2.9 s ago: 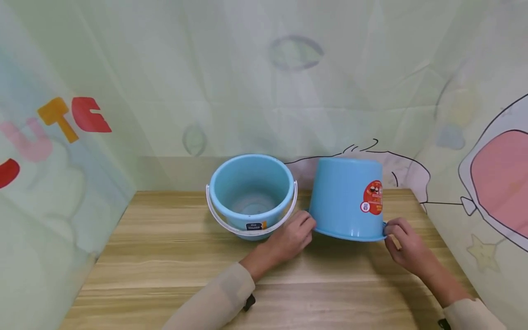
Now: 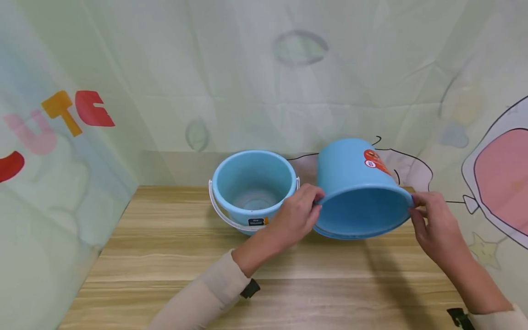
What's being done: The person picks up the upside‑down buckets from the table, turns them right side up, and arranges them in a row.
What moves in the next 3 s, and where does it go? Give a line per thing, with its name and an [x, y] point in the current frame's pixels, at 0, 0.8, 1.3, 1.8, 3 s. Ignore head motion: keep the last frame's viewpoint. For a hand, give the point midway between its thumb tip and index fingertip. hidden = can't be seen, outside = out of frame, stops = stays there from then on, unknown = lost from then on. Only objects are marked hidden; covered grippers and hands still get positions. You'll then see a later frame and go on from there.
blue plastic bucket with blue handle: [361, 190] [360, 197] [362, 203] [363, 210] [361, 214]
left hand: [313, 200] [311, 193] [312, 191] [312, 190] [311, 187]
right hand: [399, 203] [396, 195] [396, 190] [392, 188] [381, 186]

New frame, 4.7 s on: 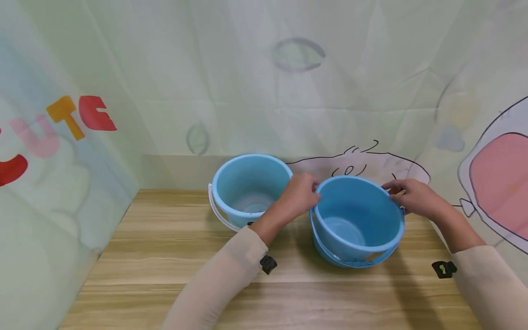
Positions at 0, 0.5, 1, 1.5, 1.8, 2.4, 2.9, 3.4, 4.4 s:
blue plastic bucket with blue handle: [356, 221] [356, 222] [356, 222] [356, 222] [355, 222] [354, 220] [353, 214] [352, 209] [352, 201]
left hand: [310, 194] [312, 194] [311, 201] [313, 207] [311, 206] [309, 205] [309, 200] [309, 194] [309, 187]
right hand: [373, 192] [378, 191] [381, 200] [381, 209] [382, 211] [382, 210] [380, 204] [378, 198] [376, 191]

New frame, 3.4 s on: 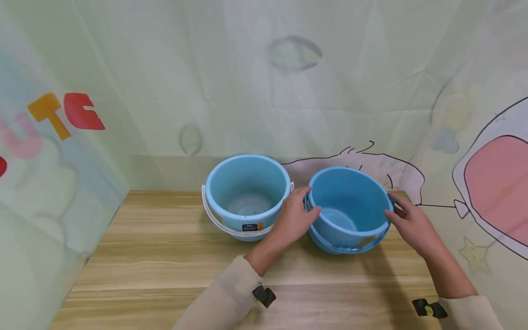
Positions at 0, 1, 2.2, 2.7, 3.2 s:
blue plastic bucket with blue handle: [348, 210] [348, 203] stops
left hand: [305, 196] [305, 188] [305, 183] stops
right hand: [374, 199] [372, 192] [370, 188] stops

